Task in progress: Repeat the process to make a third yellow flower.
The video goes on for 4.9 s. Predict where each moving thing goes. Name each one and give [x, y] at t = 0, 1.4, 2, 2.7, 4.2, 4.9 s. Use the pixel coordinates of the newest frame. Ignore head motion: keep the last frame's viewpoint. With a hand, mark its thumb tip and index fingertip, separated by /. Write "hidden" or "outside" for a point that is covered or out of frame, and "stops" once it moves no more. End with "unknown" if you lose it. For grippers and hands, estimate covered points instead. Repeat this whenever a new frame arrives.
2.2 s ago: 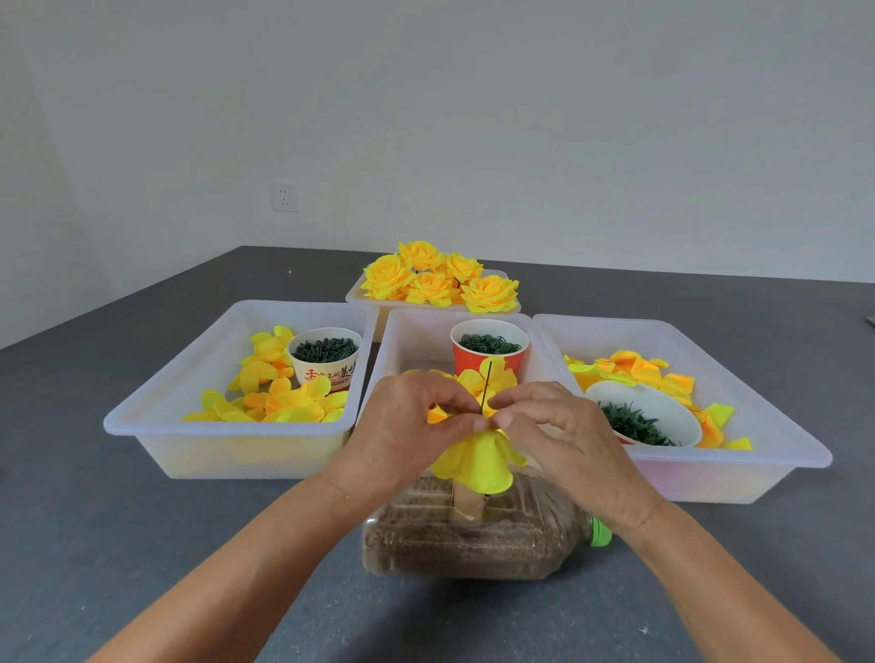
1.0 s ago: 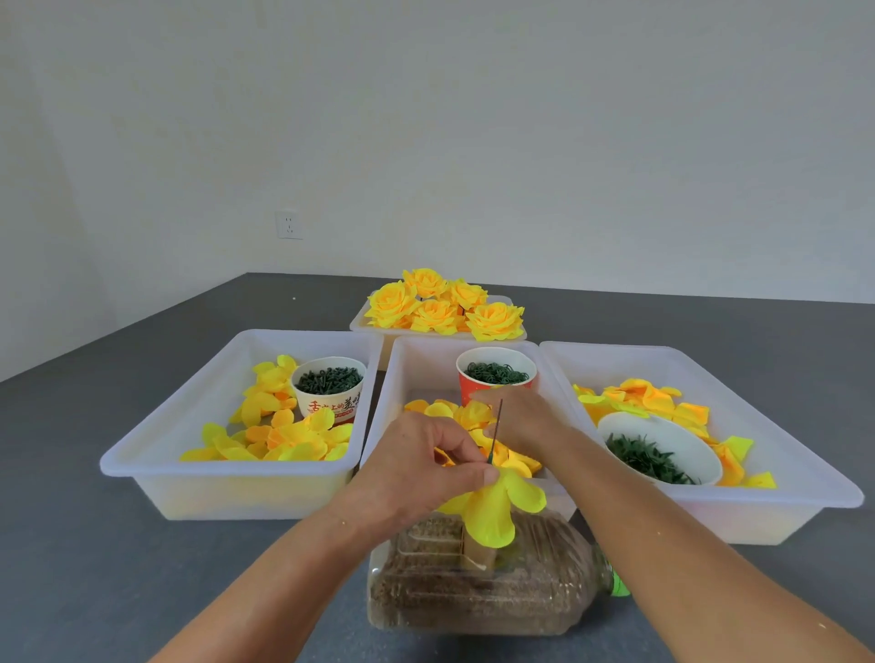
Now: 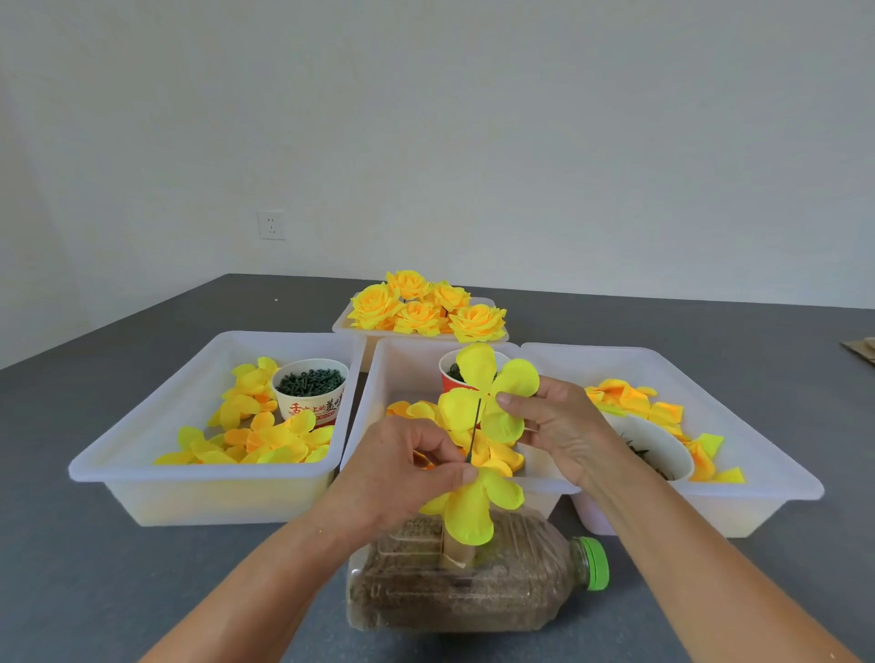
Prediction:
yellow rounded petal layer: [487, 394] [506, 399] [479, 391] [475, 397] [471, 454] [467, 456]
left hand: [476, 468]/[469, 476] [477, 470]/[471, 477] [477, 469]/[468, 475] [477, 468]/[468, 476] [463, 481]/[471, 475] [460, 485]/[471, 473]
right hand: [492, 400]/[491, 391] [513, 391]/[522, 389] [486, 402]/[484, 381] [485, 408]/[484, 388] [491, 449]/[480, 440] [525, 475]/[487, 458]

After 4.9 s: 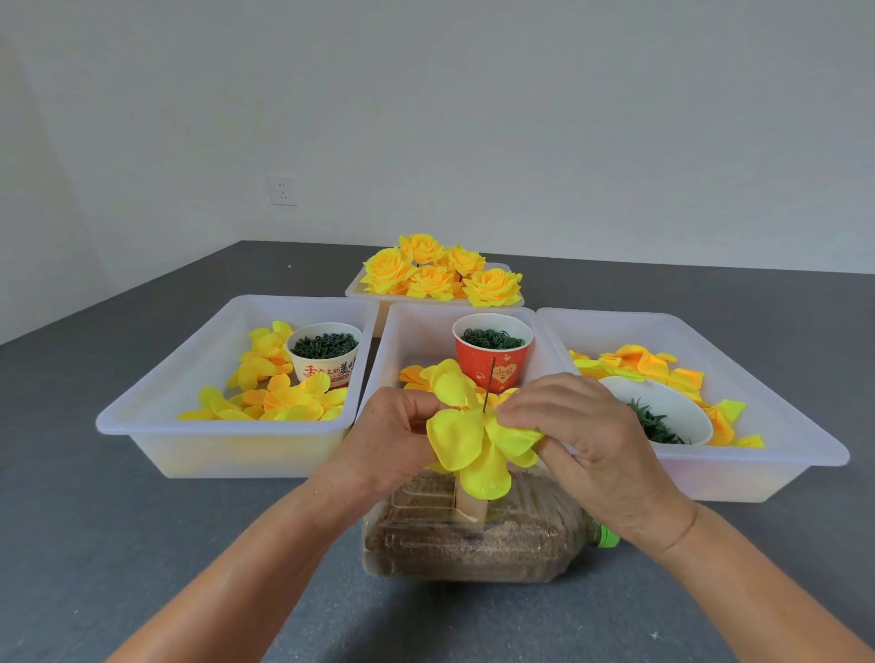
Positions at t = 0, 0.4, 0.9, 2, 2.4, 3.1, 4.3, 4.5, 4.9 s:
yellow rounded petal layer: [480, 416] [478, 417] [481, 432] [482, 439] [481, 433] stops
left hand: [472, 442]/[484, 430] [474, 439]/[458, 381] [472, 441]/[479, 409] [489, 442]/[485, 426] [490, 452]/[486, 421] [486, 444]/[487, 416] [438, 420]/[458, 412] [424, 428]/[449, 424] [421, 427]/[445, 426]
right hand: [538, 435]/[500, 417] [521, 440]/[480, 420] [506, 424]/[487, 416] [499, 445]/[485, 429] [523, 445]/[496, 420] [528, 439]/[510, 432] [523, 458]/[513, 458] [521, 462]/[511, 459] [489, 410]/[495, 407]

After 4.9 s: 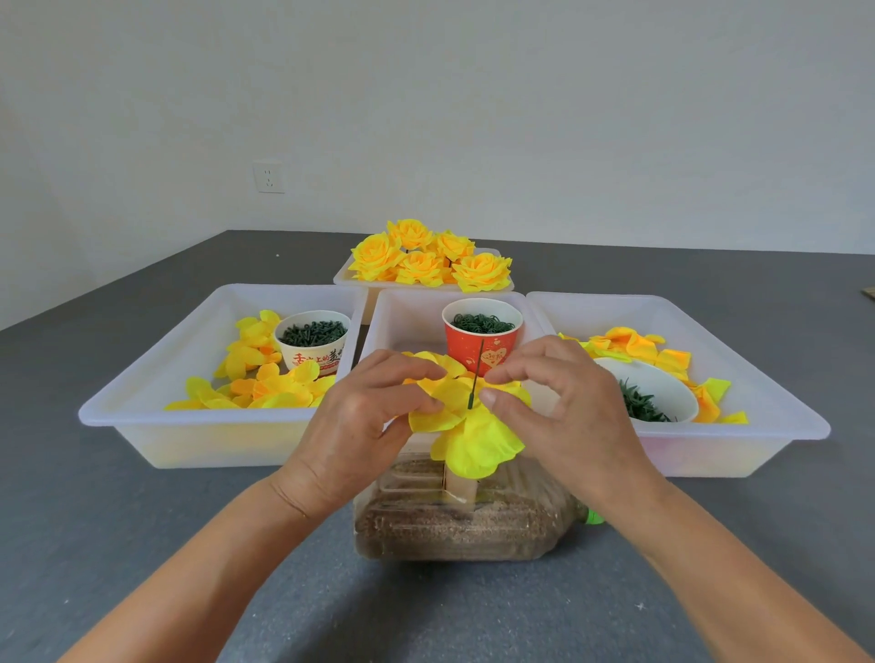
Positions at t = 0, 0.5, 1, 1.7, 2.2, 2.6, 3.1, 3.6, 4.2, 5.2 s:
yellow rounded petal layer: [469, 413] [468, 421] [464, 423] [478, 432] [475, 428] [476, 428] [471, 435] stops
left hand: [409, 411]/[433, 409] [418, 418]/[436, 417] [387, 401]/[440, 389] [481, 408]/[476, 406] [479, 409]/[468, 413] [474, 411]/[468, 416] [483, 402]/[476, 409] [477, 408]/[467, 419] stops
right hand: [476, 392]/[481, 389] [457, 413]/[467, 414] [460, 411]/[461, 410] [513, 449]/[516, 495] [510, 447]/[520, 461] [537, 382]/[538, 401] [466, 417]/[469, 412] [478, 408]/[483, 413] [596, 358]/[612, 365] [546, 304]/[560, 256]

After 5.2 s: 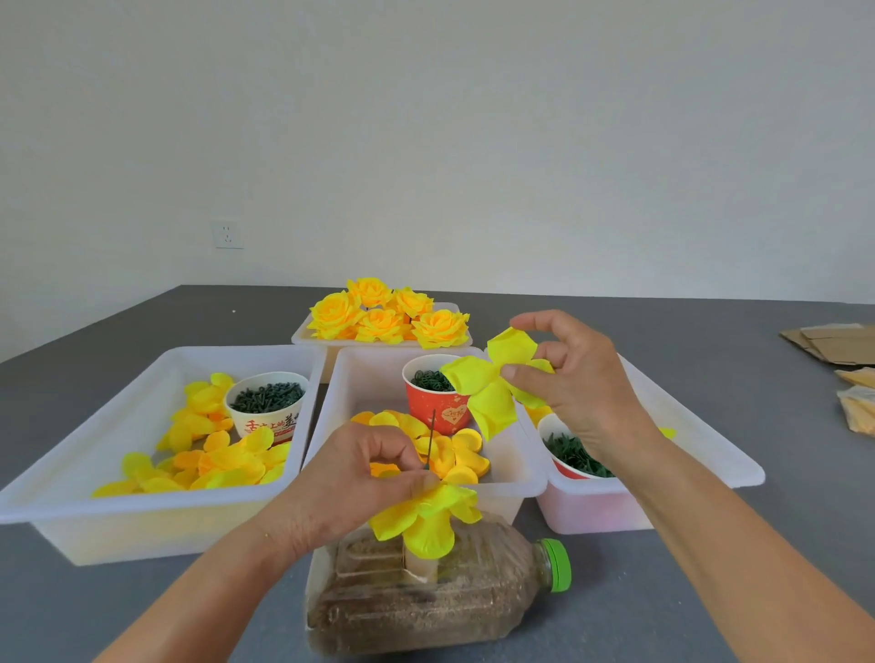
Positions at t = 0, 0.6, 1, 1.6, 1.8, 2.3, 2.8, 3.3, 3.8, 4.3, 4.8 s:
yellow pointed four-petal layer: [498, 376] [462, 370] [506, 347] [428, 409] [426, 413] [429, 421] [429, 438] [429, 452] [430, 465] [425, 478] [425, 479]
left hand: [437, 476]/[420, 490] [436, 474]/[424, 486] [435, 473]/[423, 485] [433, 470]/[427, 479] [430, 473]/[434, 480] [433, 471]/[426, 476] [432, 470]/[448, 464] [430, 481]/[435, 469] [441, 529]/[440, 464] [420, 540]/[424, 479] [413, 525]/[418, 472]
right hand: [497, 369]/[507, 324] [471, 372]/[458, 365] [492, 362]/[494, 356] [432, 404]/[431, 384] [418, 408]/[425, 388] [425, 407]/[428, 392] [429, 425]/[424, 406] [429, 439]/[425, 421] [427, 454]/[420, 435] [428, 477]/[417, 449] [425, 477]/[410, 456]

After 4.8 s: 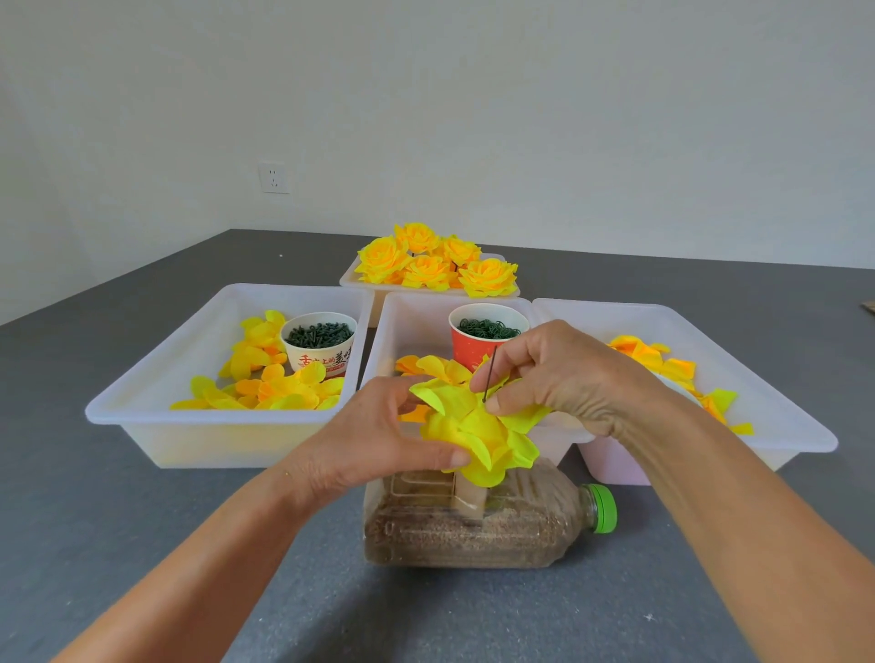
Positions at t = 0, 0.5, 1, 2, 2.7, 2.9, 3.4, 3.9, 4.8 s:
yellow pointed four-petal layer: [481, 414] [481, 421] [481, 428] [488, 442] stops
yellow pointed four-petal layer: hidden hidden hidden hidden hidden hidden [590, 338] [571, 303] [529, 351]
left hand: [469, 455]/[474, 408] [469, 398]/[468, 395] [465, 414]/[459, 405] [497, 419]/[490, 424] [506, 416]/[487, 429] stops
right hand: [481, 413]/[468, 391] [485, 414]/[466, 398] [481, 421]/[475, 408] [520, 448]/[509, 421] [601, 353]/[600, 351] [579, 369]/[569, 336] [608, 330]/[596, 327] [581, 318]/[590, 300] [548, 349]/[541, 344]

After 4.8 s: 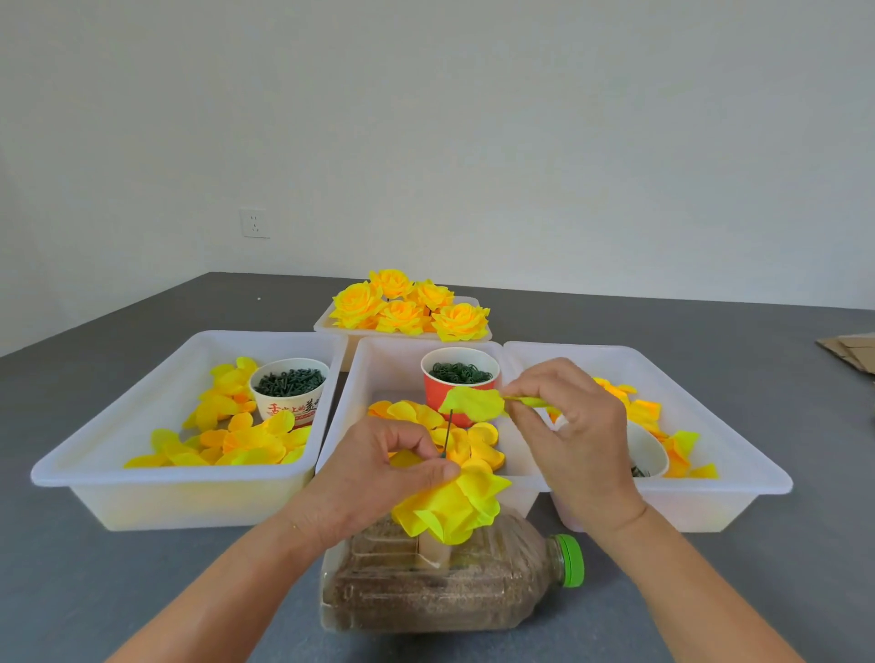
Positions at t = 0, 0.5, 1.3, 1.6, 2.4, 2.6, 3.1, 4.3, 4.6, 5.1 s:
yellow pointed four-petal layer: [489, 402] [492, 424] [468, 371] [468, 373] [467, 352] [486, 337] [462, 318] [461, 309] [463, 311] [470, 329]
left hand: [462, 468]/[444, 481] [458, 466]/[446, 478] [445, 344]/[450, 356] [446, 353]/[452, 357] [427, 315]/[453, 308] [427, 364]/[449, 297] [444, 320]/[439, 336] [438, 319]/[443, 315] [440, 325]/[446, 315] [452, 335]/[458, 330]
right hand: [508, 399]/[500, 395] [539, 397]/[521, 424] [482, 367]/[466, 363] [483, 347]/[461, 348] [503, 355]/[470, 323] [514, 349]/[500, 327] [524, 315]/[488, 320] [511, 292]/[508, 299] [534, 288]/[485, 323] [459, 335]/[465, 321]

